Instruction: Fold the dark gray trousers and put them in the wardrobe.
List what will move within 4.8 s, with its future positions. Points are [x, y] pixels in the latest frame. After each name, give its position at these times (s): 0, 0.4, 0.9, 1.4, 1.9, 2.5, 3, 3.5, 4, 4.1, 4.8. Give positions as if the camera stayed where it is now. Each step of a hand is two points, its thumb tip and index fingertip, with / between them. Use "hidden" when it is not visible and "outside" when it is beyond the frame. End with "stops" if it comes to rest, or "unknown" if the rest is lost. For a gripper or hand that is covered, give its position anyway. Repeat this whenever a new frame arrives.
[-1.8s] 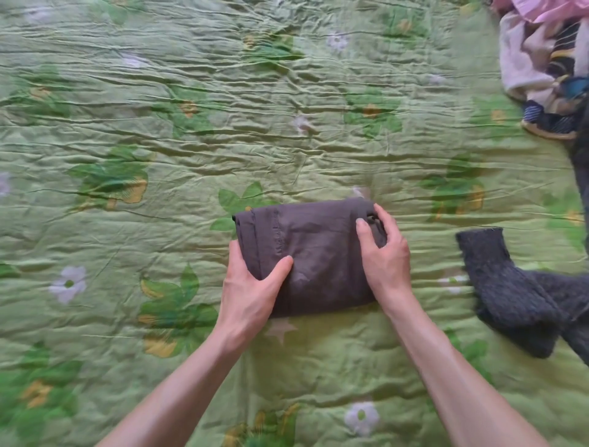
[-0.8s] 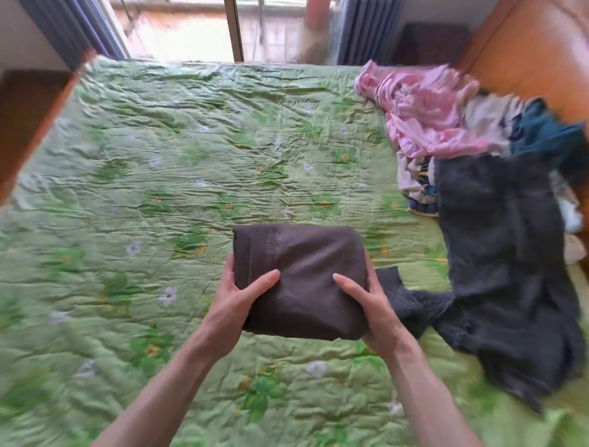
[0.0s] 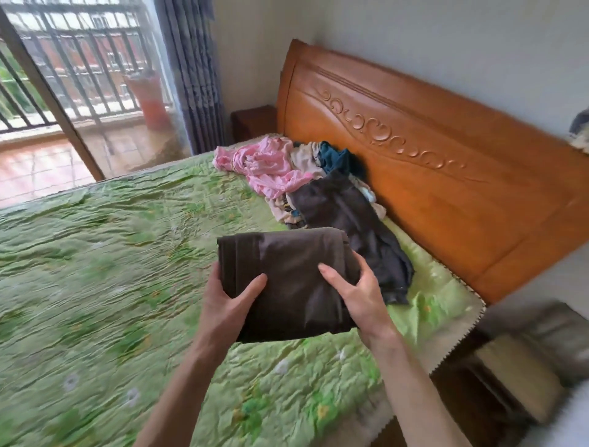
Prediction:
folded dark gray trousers: [289, 285] [394, 322] outside outside outside hidden hidden hidden hidden hidden hidden
left hand: [265, 279]/[248, 258] [380, 302]/[358, 281] outside/[558, 295] outside outside unknown
right hand: [319, 266]/[332, 251] [454, 317]/[475, 307] outside outside unknown

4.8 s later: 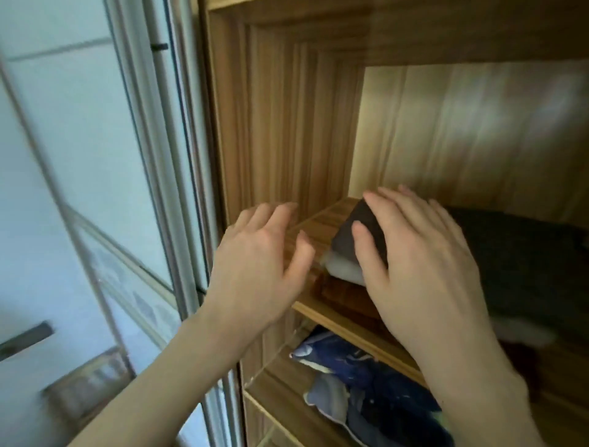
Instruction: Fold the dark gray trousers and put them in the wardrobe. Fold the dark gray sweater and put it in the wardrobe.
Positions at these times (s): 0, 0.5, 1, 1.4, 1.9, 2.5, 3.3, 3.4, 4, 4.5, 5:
left hand: [301, 232]/[297, 208] outside unknown
right hand: [366, 225]/[372, 196] outside/[19, 359] unknown

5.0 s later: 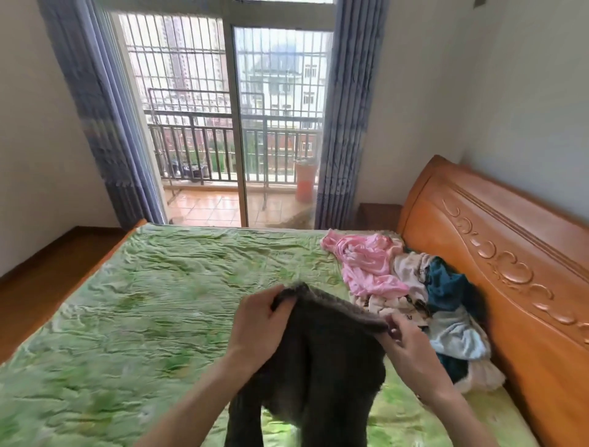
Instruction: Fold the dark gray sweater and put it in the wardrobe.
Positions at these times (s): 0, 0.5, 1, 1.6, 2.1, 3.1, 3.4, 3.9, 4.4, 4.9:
dark gray knit sweater: [322, 373] [219, 304] [232, 306] [171, 334] [97, 394] [226, 380] [238, 402] [242, 407] [241, 413] [236, 424]
left hand: [290, 292]/[286, 311] [206, 232]/[181, 244] [166, 233]/[176, 238] [134, 287]/[124, 298] [37, 363]/[19, 390] [204, 323]/[200, 327] [214, 341]/[208, 342] [242, 365]/[241, 346] [242, 362]/[240, 345] [283, 379]/[281, 362]
right hand: [370, 324]/[375, 334] [303, 214]/[322, 230] [299, 235]/[305, 245] [265, 290]/[261, 289] [203, 376]/[225, 379] [274, 327]/[282, 327] [278, 343]/[284, 343] [279, 347]/[284, 345] [290, 375]/[303, 365] [301, 390]/[308, 381]

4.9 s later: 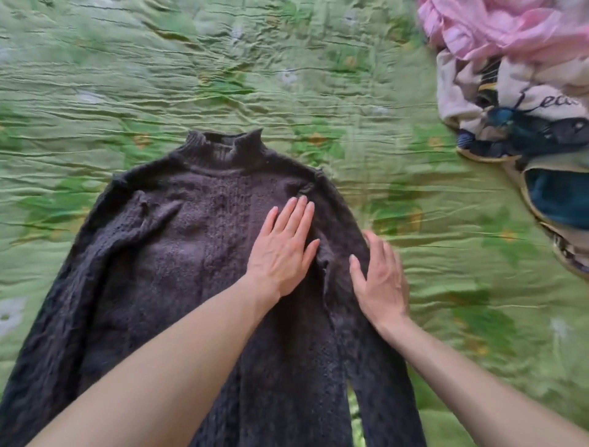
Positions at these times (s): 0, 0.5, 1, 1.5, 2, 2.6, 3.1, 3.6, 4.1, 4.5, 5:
dark gray knit sweater: [225, 318] [234, 322] [239, 329] [256, 317] [264, 299] [252, 293] [228, 330] [228, 330] [228, 330] [208, 345] [182, 326]
left hand: [315, 238]/[307, 203] [353, 249]/[353, 211] [385, 235]/[373, 223] [412, 248]/[397, 212] [424, 267]/[410, 227] [438, 305]/[438, 265] [431, 307]/[437, 267] [266, 251]/[265, 228] [77, 285]/[79, 253] [25, 281]/[15, 297] outside
right hand: [354, 254]/[365, 236] [419, 236]/[424, 236] [459, 277]/[445, 281] [513, 277]/[524, 282] [556, 285]/[561, 309] [545, 316]/[560, 308] [520, 312]/[532, 292] [306, 267]/[314, 234] [104, 262]/[110, 226] [83, 265]/[94, 226] [58, 228]/[51, 197]

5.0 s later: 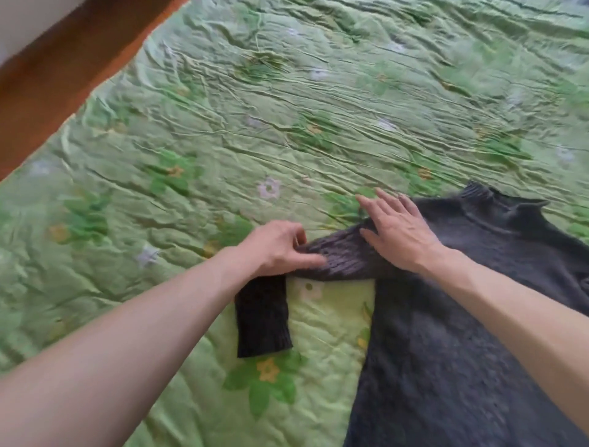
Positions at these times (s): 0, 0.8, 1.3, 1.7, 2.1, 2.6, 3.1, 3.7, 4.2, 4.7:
dark gray knit sweater: [479, 369] [449, 320] [448, 314] [437, 313] [499, 364] [486, 396] [504, 387] [504, 387] [504, 387] [553, 389]
left hand: [323, 258]/[302, 245] [227, 240]/[231, 244] [167, 240]/[164, 245] [198, 232]/[193, 235] [350, 233]/[347, 236] [431, 251]/[415, 215] [442, 266]/[440, 229] [500, 292]/[490, 255] outside outside
right hand: [362, 229]/[359, 201] [379, 198]/[386, 197] [297, 244]/[297, 214] [277, 258]/[282, 209] [327, 248]/[345, 213] outside outside outside outside outside

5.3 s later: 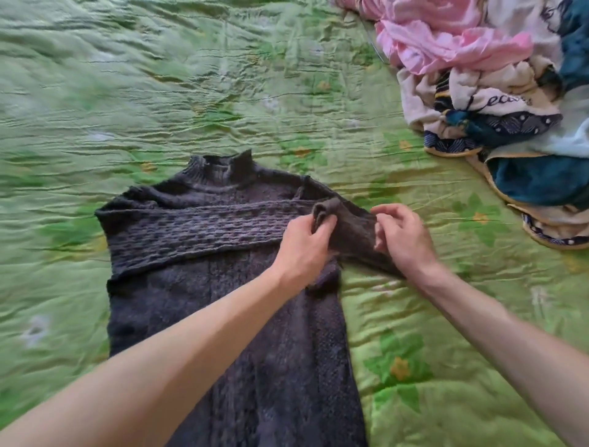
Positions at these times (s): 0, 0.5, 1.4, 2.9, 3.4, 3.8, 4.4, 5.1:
dark gray knit sweater: [230, 327] [219, 324] [237, 305] [264, 325] [269, 334] [269, 334] [269, 334] [274, 314]
left hand: [330, 219]/[334, 238] [98, 180]/[117, 213] [143, 221]/[130, 197] [131, 239]/[148, 229] [184, 239]/[158, 201] [221, 279]/[222, 240] [194, 426]/[202, 373] outside
right hand: [380, 213]/[370, 211] [346, 215]/[368, 204] [281, 203]/[298, 186] [280, 225]/[281, 214] [285, 217]/[315, 193] [237, 269]/[238, 236] [273, 400]/[268, 358] outside

